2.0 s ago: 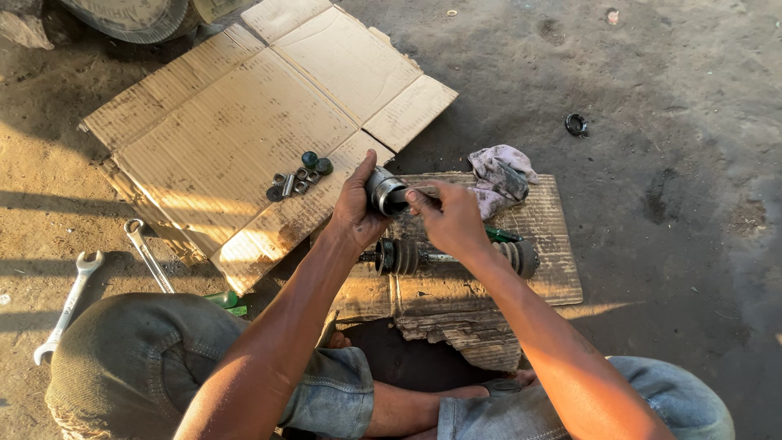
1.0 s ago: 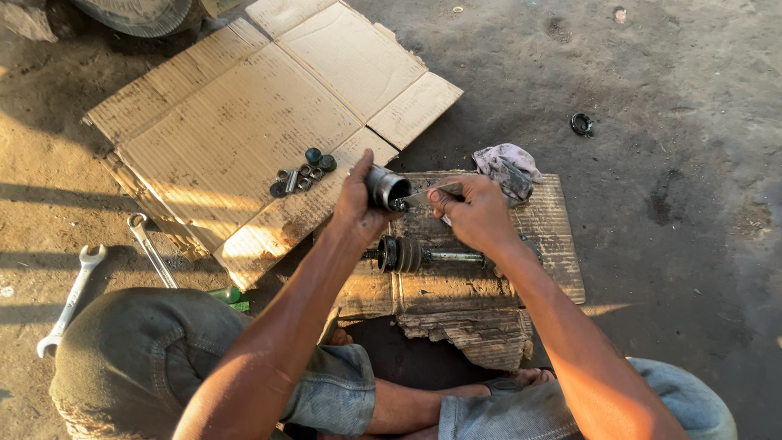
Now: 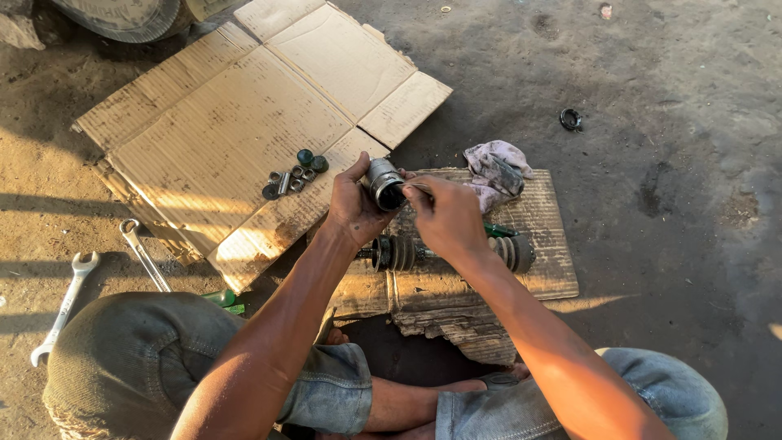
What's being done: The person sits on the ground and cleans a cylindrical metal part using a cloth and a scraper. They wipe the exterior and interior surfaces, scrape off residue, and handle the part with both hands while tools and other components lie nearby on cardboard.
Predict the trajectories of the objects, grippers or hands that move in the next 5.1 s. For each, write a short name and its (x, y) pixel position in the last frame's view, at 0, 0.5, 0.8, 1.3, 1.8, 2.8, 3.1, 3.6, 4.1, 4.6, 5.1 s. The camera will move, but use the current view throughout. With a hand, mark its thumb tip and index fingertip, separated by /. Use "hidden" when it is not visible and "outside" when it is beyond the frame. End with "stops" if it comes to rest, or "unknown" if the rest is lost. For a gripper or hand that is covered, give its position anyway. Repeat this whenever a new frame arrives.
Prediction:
cylindrical metal joint housing: (385, 185) (386, 182) (376, 178) (390, 182) (388, 184) (376, 181) (386, 180) (384, 179) (372, 174) (353, 168) (350, 171)
flat metal scraper: (413, 188) (422, 190) (436, 184) (420, 189) (417, 193) (420, 188) (416, 189) (413, 190) (446, 185) (434, 200) (405, 219)
left hand: (359, 152)/(394, 166) (360, 152)/(388, 164) (349, 155)/(388, 162) (359, 158)/(397, 168) (355, 158)/(386, 167) (345, 151)/(370, 163) (355, 155)/(388, 167) (351, 152)/(382, 166) (346, 149)/(364, 161) (325, 141)/(345, 162) (323, 142)/(337, 153)
right hand: (411, 192)/(410, 187) (428, 194)/(421, 192) (445, 177)/(440, 191) (416, 185)/(414, 195) (415, 191)/(409, 195) (426, 183)/(422, 197) (409, 189)/(409, 196) (411, 193)/(406, 192) (455, 180)/(451, 193) (432, 205)/(430, 199) (432, 244)/(432, 243)

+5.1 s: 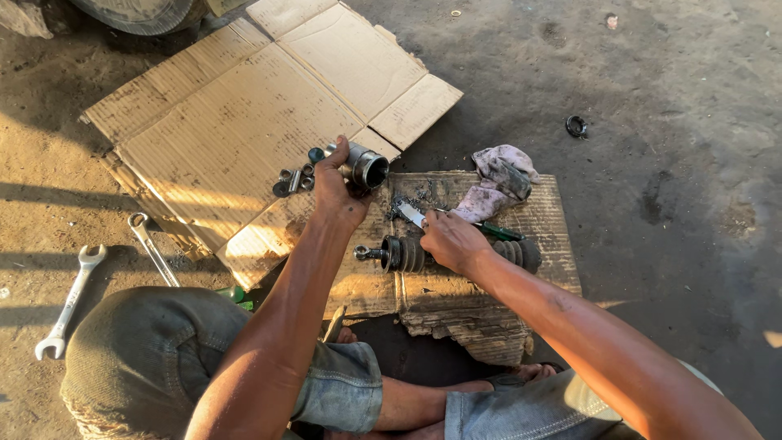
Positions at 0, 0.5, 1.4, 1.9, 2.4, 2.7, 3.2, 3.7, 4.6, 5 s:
cylindrical metal joint housing: (364, 166) (363, 171) (370, 172) (371, 171) (369, 172) (366, 176) (365, 173) (367, 178) (371, 213) (371, 213)
flat metal scraper: (414, 216) (422, 228) (467, 215) (444, 182) (439, 205) (471, 185) (448, 191) (498, 190) (518, 167) (514, 158)
stained pink cloth: (501, 178) (501, 178) (501, 178) (501, 178) (501, 178) (501, 178) (501, 178) (501, 178) (490, 183) (471, 163)
left hand: (340, 136)/(351, 148) (339, 140)/(347, 152) (345, 142)/(354, 160) (348, 143)/(358, 162) (348, 142)/(356, 160) (346, 146)/(354, 160) (345, 146)/(354, 164) (346, 148)/(356, 170) (396, 229)/(365, 169) (415, 165)/(421, 153)
right hand: (440, 242)/(440, 241) (451, 241)/(456, 243) (476, 215)/(472, 213) (445, 194)/(445, 196) (449, 233)/(445, 230) (485, 192)/(484, 185) (453, 214)/(451, 211) (504, 189)/(502, 185) (525, 162)/(521, 162) (531, 133)/(522, 137)

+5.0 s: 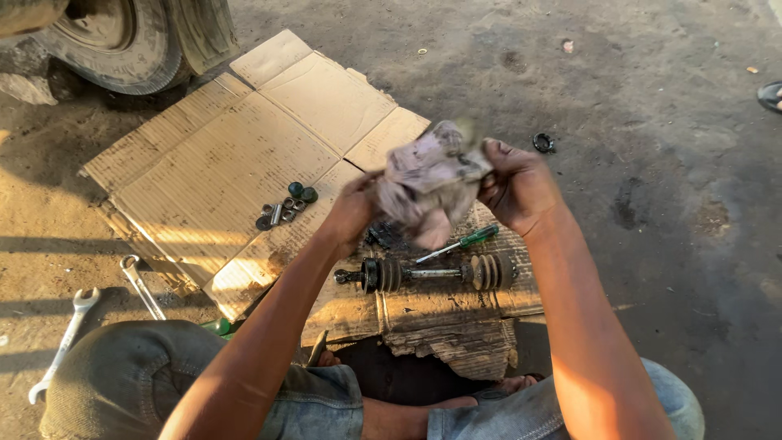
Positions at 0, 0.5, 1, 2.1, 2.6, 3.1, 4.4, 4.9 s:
flat metal scraper: (482, 173) (466, 161) (475, 156) (452, 111) (459, 191) hidden (573, 253) (573, 253)
stained pink cloth: (431, 181) (384, 204) (406, 202) (411, 228) (405, 195) (383, 200) (391, 200) (391, 176)
left hand: (389, 188)/(395, 176) (365, 169)/(405, 183) (372, 184)/(390, 190) (393, 197)/(410, 181) (401, 206)/(396, 171) (386, 165)/(386, 163) (377, 157)/(386, 169) (357, 128)/(377, 138)
right hand: (491, 148)/(483, 153) (486, 167)/(468, 166) (498, 166)/(483, 170) (481, 115)/(475, 126) (442, 216)/(442, 211) (427, 235)/(422, 227) (401, 248)/(423, 163) (431, 203)/(431, 192)

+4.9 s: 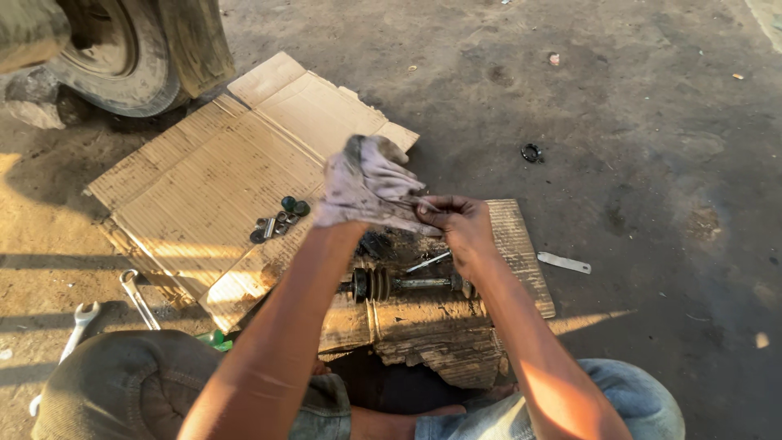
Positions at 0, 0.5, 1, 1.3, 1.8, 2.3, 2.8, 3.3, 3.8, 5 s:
cylindrical metal joint housing: (325, 246) (325, 246) (329, 247) (351, 248) (327, 230) (351, 227) (348, 226) (353, 213) (387, 197) (346, 220)
stained pink cloth: (370, 186) (257, 188) (258, 192) (262, 190) (345, 241) (347, 237) (355, 238) (356, 240) (375, 239) (341, 244)
left hand: (344, 140)/(363, 149) (233, 118)/(252, 135) (231, 144)/(258, 137) (244, 147)/(268, 141) (330, 175)/(368, 183) (322, 186)/(369, 201) (319, 182)/(356, 199) (346, 193)/(367, 194) (386, 212)/(396, 206) (327, 198)/(357, 195)
right hand: (419, 211)/(419, 200) (388, 249)/(393, 221) (336, 264)/(348, 241) (365, 270)/(377, 229) (403, 175)/(423, 145) (409, 209)/(396, 210) (422, 210)/(408, 210) (376, 213)/(384, 191) (403, 194)/(402, 186) (363, 235)/(368, 208)

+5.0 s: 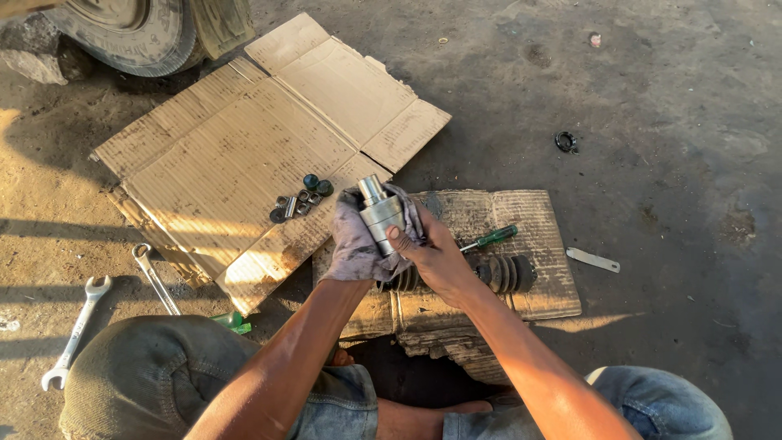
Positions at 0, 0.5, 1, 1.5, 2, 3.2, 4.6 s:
cylindrical metal joint housing: (382, 218) (379, 205) (380, 197) (391, 217) (382, 209) (373, 214) (362, 208)
stained pink cloth: (364, 237) (372, 230) (380, 224) (373, 230) (371, 229) (359, 228) (362, 219)
left hand: (350, 187)/(382, 186) (358, 181)/(383, 177) (355, 178)/(394, 185) (361, 164)/(394, 194) (364, 178)/(386, 181) (341, 178)/(368, 182) (339, 176)/(364, 169)
right hand: (392, 231)/(394, 201) (389, 251)/(402, 198) (392, 244)/(405, 191) (424, 219)/(421, 205) (409, 229)/(402, 219) (407, 226)/(403, 215) (411, 225)/(408, 212)

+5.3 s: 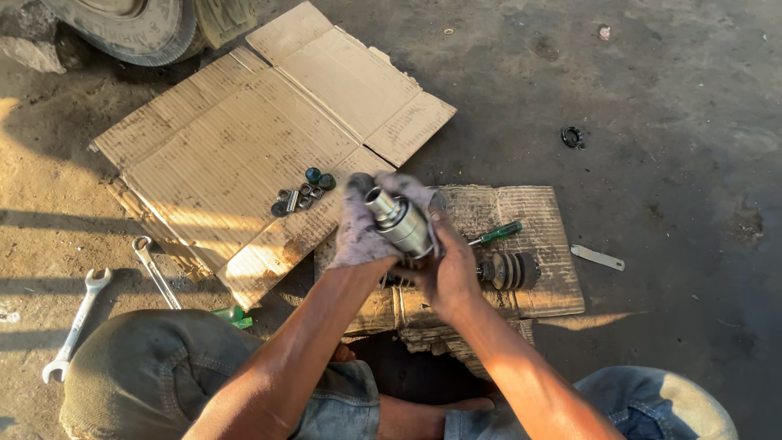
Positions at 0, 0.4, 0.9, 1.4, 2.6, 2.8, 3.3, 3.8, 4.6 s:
cylindrical metal joint housing: (400, 224) (395, 219) (391, 203) (404, 217) (427, 212) (431, 209) (416, 213) (424, 233) (449, 218)
stained pink cloth: (373, 225) (377, 228) (401, 210) (378, 224) (404, 247) (403, 243) (392, 237) (391, 236) (448, 216)
left hand: (357, 176)/(381, 178) (361, 187)/(390, 185) (368, 171)/(406, 174) (381, 183)/(398, 200) (414, 193)/(437, 196) (414, 187)/(441, 196) (408, 191)/(423, 207) (397, 193)/(414, 204) (470, 251)/(466, 219)
right hand: (438, 222)/(422, 214) (425, 222)/(419, 212) (462, 193)/(447, 198) (421, 215)/(430, 212) (455, 198)/(437, 223) (464, 194)/(442, 209) (438, 202)/(419, 208) (466, 202)/(441, 234) (520, 180)/(483, 206)

